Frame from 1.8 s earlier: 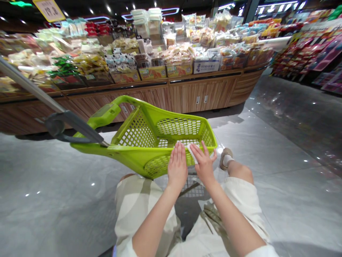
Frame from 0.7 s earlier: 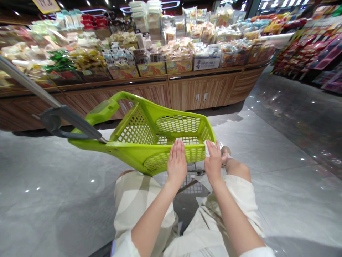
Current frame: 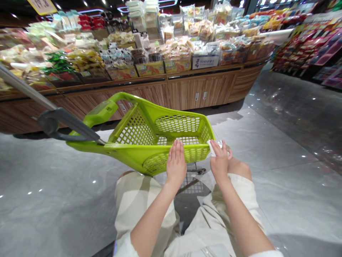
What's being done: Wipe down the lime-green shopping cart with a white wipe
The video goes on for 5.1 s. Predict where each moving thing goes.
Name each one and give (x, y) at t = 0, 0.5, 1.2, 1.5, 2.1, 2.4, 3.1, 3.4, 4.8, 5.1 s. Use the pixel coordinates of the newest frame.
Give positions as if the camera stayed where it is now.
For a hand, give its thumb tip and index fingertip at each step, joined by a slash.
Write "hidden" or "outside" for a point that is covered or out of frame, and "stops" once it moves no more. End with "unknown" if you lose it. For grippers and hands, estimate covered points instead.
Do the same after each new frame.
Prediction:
white wipe: (212, 148) (206, 148) (209, 148) (194, 150) (208, 148) (188, 151) (187, 150) (214, 147) (208, 148) (198, 149)
right hand: (214, 158)/(208, 141) (212, 160)/(205, 142) (214, 160)/(207, 143) (200, 159)/(193, 142) (210, 157)/(205, 141) (195, 160)/(185, 143) (193, 159)/(183, 143) (217, 158)/(211, 142) (213, 160)/(206, 142) (201, 159)/(195, 141)

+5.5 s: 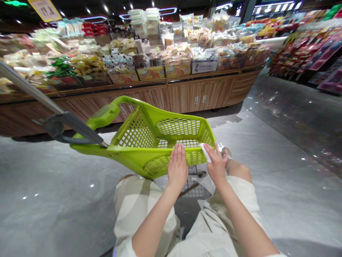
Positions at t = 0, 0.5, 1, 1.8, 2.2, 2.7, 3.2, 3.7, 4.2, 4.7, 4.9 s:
lime-green shopping cart: (156, 140) (157, 140) (156, 140) (154, 136) (152, 134) (157, 130) (163, 126) (165, 126) (168, 125) stops
white wipe: (205, 151) (188, 153) (215, 152) (181, 172) (154, 181) (157, 173) (165, 168) (199, 150) (191, 152) (175, 157) (194, 149)
left hand: (184, 164)/(184, 146) (185, 162)/(184, 146) (182, 163)/(183, 146) (150, 160)/(149, 142) (136, 156)/(134, 140) (140, 150)/(141, 134) (156, 169)/(161, 152) (166, 173)/(168, 155) (168, 172)/(168, 154) (170, 172)/(169, 154) (171, 172)/(170, 153)
right hand: (213, 162)/(204, 145) (195, 163)/(185, 146) (221, 162)/(212, 146) (188, 181)/(178, 165) (164, 192)/(152, 175) (165, 183)/(153, 168) (172, 177)/(160, 165) (205, 161)/(197, 145) (201, 162)/(190, 147) (183, 169)/(170, 155) (203, 161)/(192, 146)

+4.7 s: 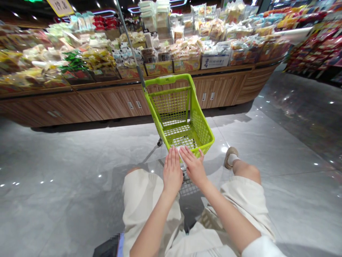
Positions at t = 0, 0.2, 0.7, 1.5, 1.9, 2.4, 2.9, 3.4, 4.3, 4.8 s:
white wipe: (183, 153) (202, 147) (183, 152) (186, 150) (202, 145) (209, 143) (183, 151) (203, 146) (185, 152) (209, 145)
right hand: (190, 165)/(178, 150) (211, 159)/(201, 143) (193, 165)/(181, 149) (198, 162)/(186, 147) (205, 157)/(198, 139) (215, 155)/(206, 139) (191, 163)/(180, 148) (207, 157)/(200, 141) (193, 165)/(183, 149) (214, 157)/(207, 141)

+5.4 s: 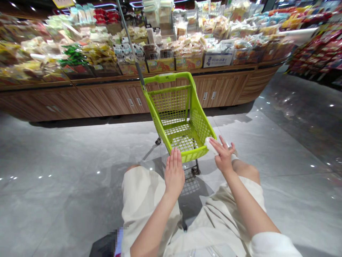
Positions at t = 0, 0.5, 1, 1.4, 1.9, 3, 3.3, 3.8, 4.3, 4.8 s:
white wipe: (210, 144) (184, 152) (195, 149) (204, 147) (184, 153) (213, 144) (184, 153) (211, 145) (197, 150) (183, 154)
right hand: (216, 155)/(207, 141) (191, 166)/(181, 151) (200, 162)/(193, 145) (212, 158)/(203, 144) (190, 166)/(180, 151) (220, 154)/(212, 140) (191, 165)/(181, 151) (216, 157)/(207, 142) (208, 160)/(196, 146) (191, 165)/(181, 149)

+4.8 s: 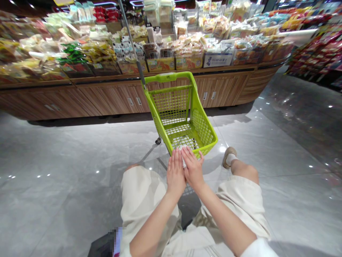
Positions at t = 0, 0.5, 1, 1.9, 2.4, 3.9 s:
white wipe: (183, 153) (212, 142) (194, 151) (212, 149) (188, 163) (194, 159)
left hand: (182, 168)/(181, 151) (181, 168)/(181, 150) (179, 169)/(179, 152) (181, 174)/(182, 156) (186, 173)/(184, 158) (186, 176)/(185, 158)
right hand: (191, 165)/(181, 149) (218, 153)/(210, 139) (205, 159)/(193, 147) (221, 159)/(209, 147) (193, 172)/(184, 158) (206, 169)/(195, 156)

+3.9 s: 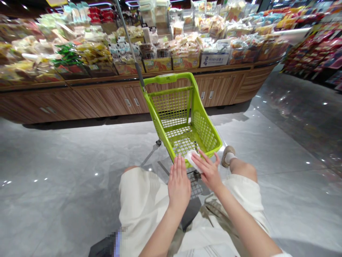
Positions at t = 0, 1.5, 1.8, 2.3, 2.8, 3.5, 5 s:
white wipe: (192, 158) (195, 158) (211, 151) (215, 151) (190, 160) (185, 165) (185, 163)
right hand: (204, 169)/(193, 156) (209, 167)/(197, 153) (216, 163)/(209, 147) (221, 162)/(212, 147) (202, 171)/(190, 156) (193, 170)/(183, 156) (193, 172)/(183, 155)

